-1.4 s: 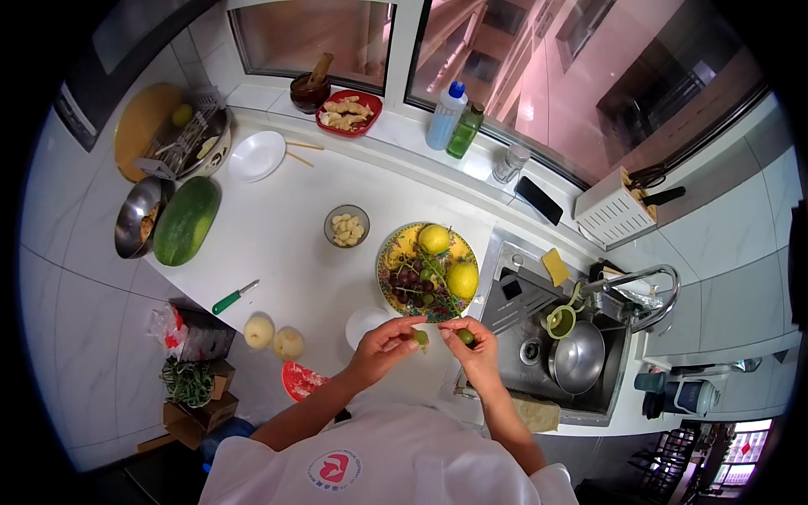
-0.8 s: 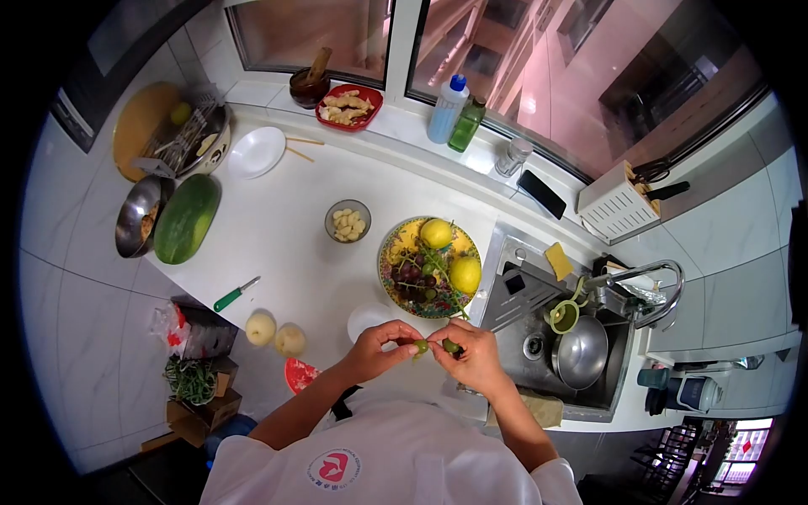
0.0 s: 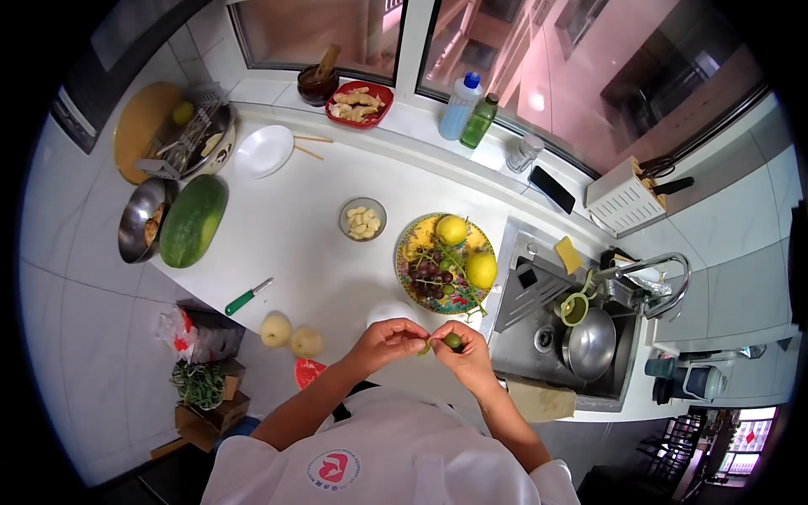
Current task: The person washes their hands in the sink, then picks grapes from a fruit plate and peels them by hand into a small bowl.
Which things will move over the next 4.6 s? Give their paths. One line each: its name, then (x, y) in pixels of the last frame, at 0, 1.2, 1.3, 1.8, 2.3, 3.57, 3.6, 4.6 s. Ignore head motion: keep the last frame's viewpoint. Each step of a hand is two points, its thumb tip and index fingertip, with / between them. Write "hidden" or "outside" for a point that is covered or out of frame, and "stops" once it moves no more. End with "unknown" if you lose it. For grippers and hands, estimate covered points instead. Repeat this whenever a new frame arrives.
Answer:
green grape: (452, 341) (471, 363) (465, 364) (442, 366) (439, 360) stops
left hand: (419, 343)/(426, 336) (438, 359)/(440, 346) (431, 358)/(434, 346) (403, 356)/(408, 343) (403, 356)/(407, 341) (408, 351)/(411, 344) (408, 350)/(411, 343) (401, 351)/(406, 332)
right hand: (433, 341)/(435, 342) (454, 364)/(454, 362) (447, 364)/(448, 361) (421, 365)/(424, 362) (418, 359)/(423, 355) (426, 356)/(424, 351) (427, 356)/(425, 351) (426, 351)/(426, 344)

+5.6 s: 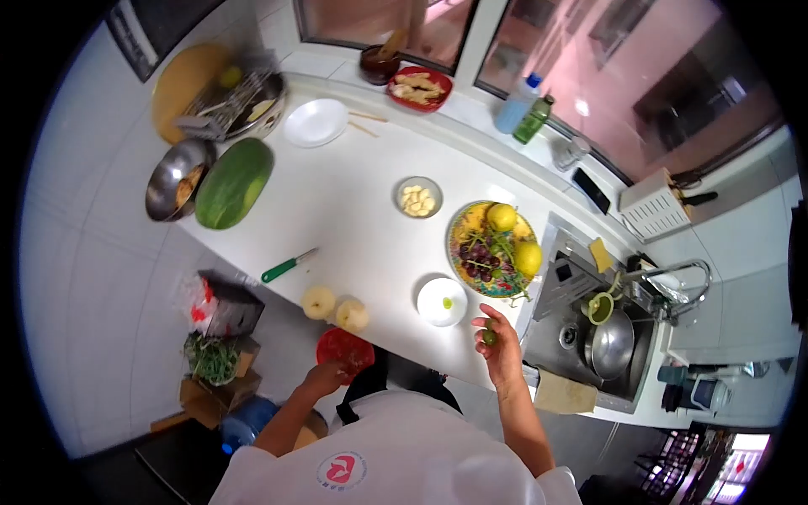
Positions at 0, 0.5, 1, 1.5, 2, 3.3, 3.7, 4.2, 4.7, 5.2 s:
green grape: (489, 336) (495, 340) (510, 332) (507, 330) (501, 324) (496, 329) (490, 324) stops
green grape: hidden (506, 355) (535, 349) (536, 345) (526, 332) (520, 333) (509, 342) hidden hidden hidden
left hand: (348, 373)/(348, 369) (473, 337)/(480, 341) (495, 329)/(503, 325) (496, 326)/(500, 324) (491, 320)/(497, 319) (488, 337)/(496, 320) (485, 333)/(490, 317) (484, 328)/(484, 312) stops
right hand: (493, 321)/(484, 309) (485, 349)/(507, 304) (509, 341)/(519, 324) (514, 336)/(518, 328) (505, 327)/(512, 326) (502, 326)/(510, 327) (505, 323)/(501, 323) (491, 327)/(495, 326) stops

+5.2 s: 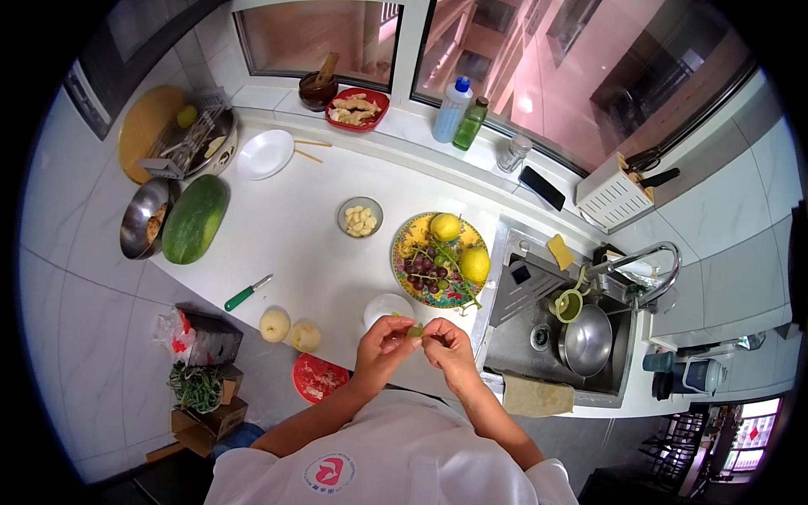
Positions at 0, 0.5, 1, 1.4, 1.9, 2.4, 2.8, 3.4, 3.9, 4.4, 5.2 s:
green grape: (415, 332) (418, 334) (419, 326) (419, 330) (417, 337) (393, 319) (379, 319) stops
green grape skin: hidden hidden hidden hidden hidden (432, 333) (394, 360) (319, 386) hidden hidden hidden
left hand: (412, 339)/(411, 325) (409, 332)/(417, 327) (409, 331)/(410, 323) (411, 332)/(408, 326) (416, 340)/(417, 332) (399, 327)/(398, 314) (388, 361)/(395, 355) (329, 397)/(323, 390) (399, 349)/(412, 343) (411, 343)/(423, 335) (415, 343)/(424, 335)
right hand: (424, 338)/(425, 338) (437, 334)/(440, 331) (427, 340)/(434, 336) (429, 339)/(435, 337) (427, 342)/(430, 339) (445, 339)/(446, 336) (399, 363)/(395, 359) (406, 354)/(406, 327) (408, 366)/(411, 322) (431, 352)/(433, 334) (435, 344)/(443, 342)

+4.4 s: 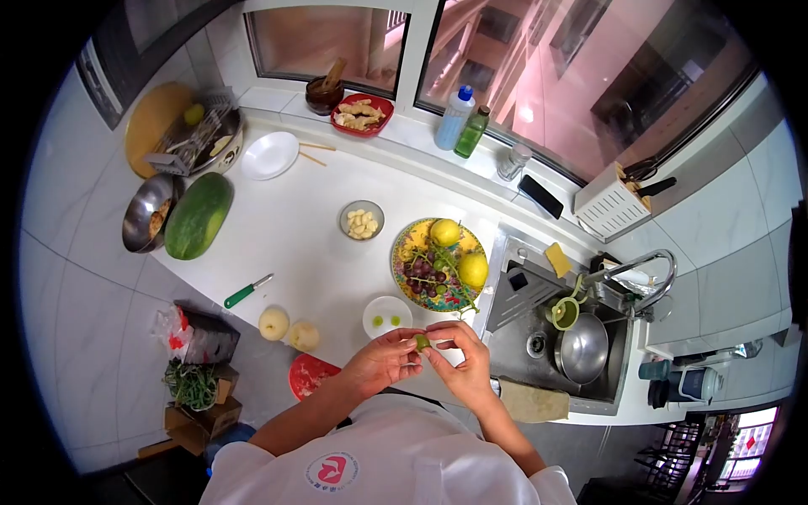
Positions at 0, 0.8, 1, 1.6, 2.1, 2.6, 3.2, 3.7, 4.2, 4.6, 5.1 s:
left hand: (409, 342)/(421, 334) (413, 342)/(422, 335) (412, 344)/(425, 335) (410, 337)/(424, 337) (419, 345)/(427, 348) (417, 349)/(427, 337) (422, 346)/(424, 328) (421, 348)/(424, 333) (413, 342)/(419, 326) (421, 344)/(423, 340) (423, 353)/(422, 347)
right hand: (429, 350)/(432, 333) (433, 344)/(441, 341) (434, 341)/(438, 340) (437, 345)/(435, 338) (434, 352)/(440, 349) (446, 329)/(446, 330) (436, 341)/(434, 342) (436, 344)/(436, 343) (437, 342)/(441, 340) (438, 349)/(445, 344) (439, 354)/(443, 349)

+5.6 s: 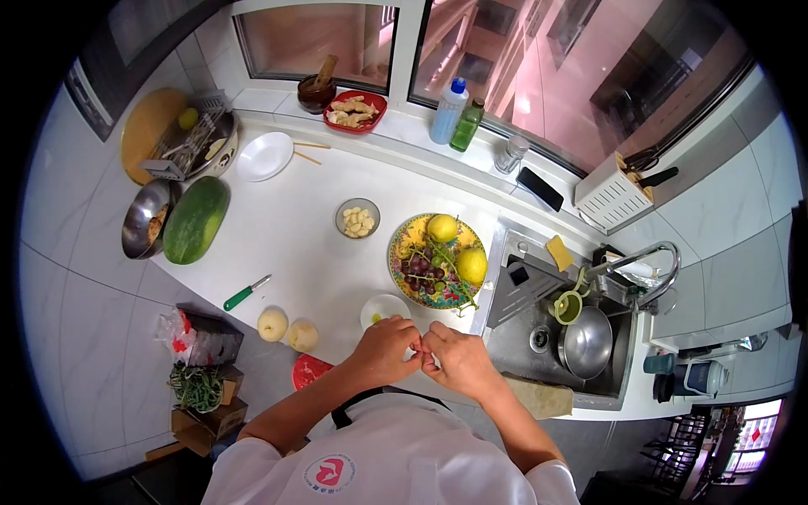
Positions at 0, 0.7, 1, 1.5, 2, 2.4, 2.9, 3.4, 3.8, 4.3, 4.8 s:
green grape: hidden (422, 344) (419, 341) (423, 334) (427, 339) (429, 338) (427, 332) (417, 338) (416, 347) (426, 334) (388, 324)
green grape skin: hidden hidden hidden hidden hidden hidden (406, 334) (398, 337) (398, 348) (390, 349) (317, 378)
left hand: (420, 354)/(414, 347) (409, 343)/(411, 338) (406, 338)/(411, 337) (410, 338)/(411, 334) (413, 345)/(415, 339) (411, 339)/(420, 339) (396, 333)/(403, 333) (401, 343)/(408, 327) (400, 351)/(404, 351) (389, 349)/(394, 352) (329, 380)/(325, 378)
right hand: (431, 353)/(432, 349) (441, 342)/(448, 338) (441, 337)/(445, 332) (418, 343)/(424, 327) (428, 346)/(426, 329) (440, 341)/(430, 327) (440, 330)/(430, 320) (410, 348)/(406, 331) (407, 356)/(402, 342) (416, 342)/(410, 331) (392, 327)/(390, 318)

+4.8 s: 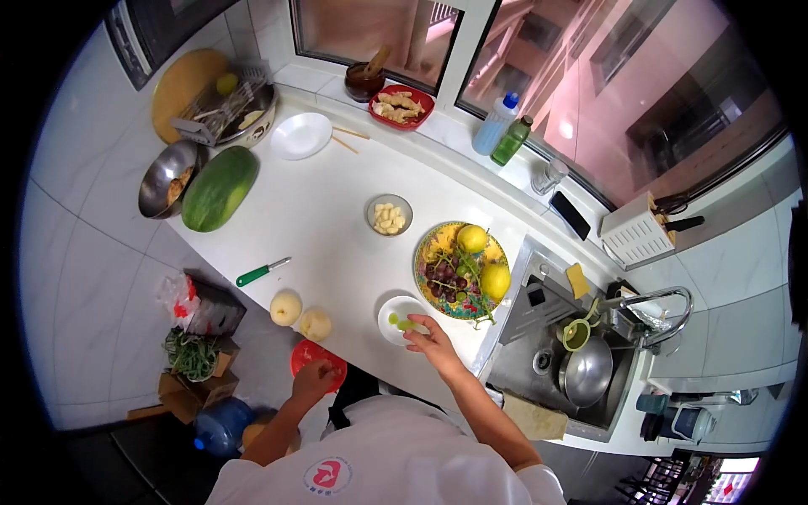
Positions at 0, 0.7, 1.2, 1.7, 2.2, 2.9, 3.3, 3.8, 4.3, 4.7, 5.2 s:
small purple grape cluster: (447, 290) (447, 290) (442, 290) (440, 286) (460, 296) (463, 317) (467, 314) (469, 309) (470, 305) (456, 297) (456, 297)
purple grape: hidden hidden hidden hidden hidden hidden hidden hidden (488, 321) (463, 322) (434, 336)
left hand: (336, 373)/(332, 370) (316, 380)/(310, 372) (321, 386)/(317, 384) (324, 383)/(320, 381) (334, 388)/(332, 378) (448, 323)/(461, 310) (461, 314)/(467, 307) (467, 310)/(468, 307) (456, 308)/(463, 302) (449, 319)/(460, 327) (427, 338)/(433, 334)
right hand: (412, 331)/(410, 320) (443, 303)/(445, 290) (440, 301)/(448, 292) (435, 294)/(446, 287) (459, 316)/(466, 314) (469, 317)/(469, 317) (471, 309)/(471, 310) (475, 312)/(481, 314) (490, 323)/(488, 315) (468, 330)/(475, 305) (442, 344)/(447, 336)

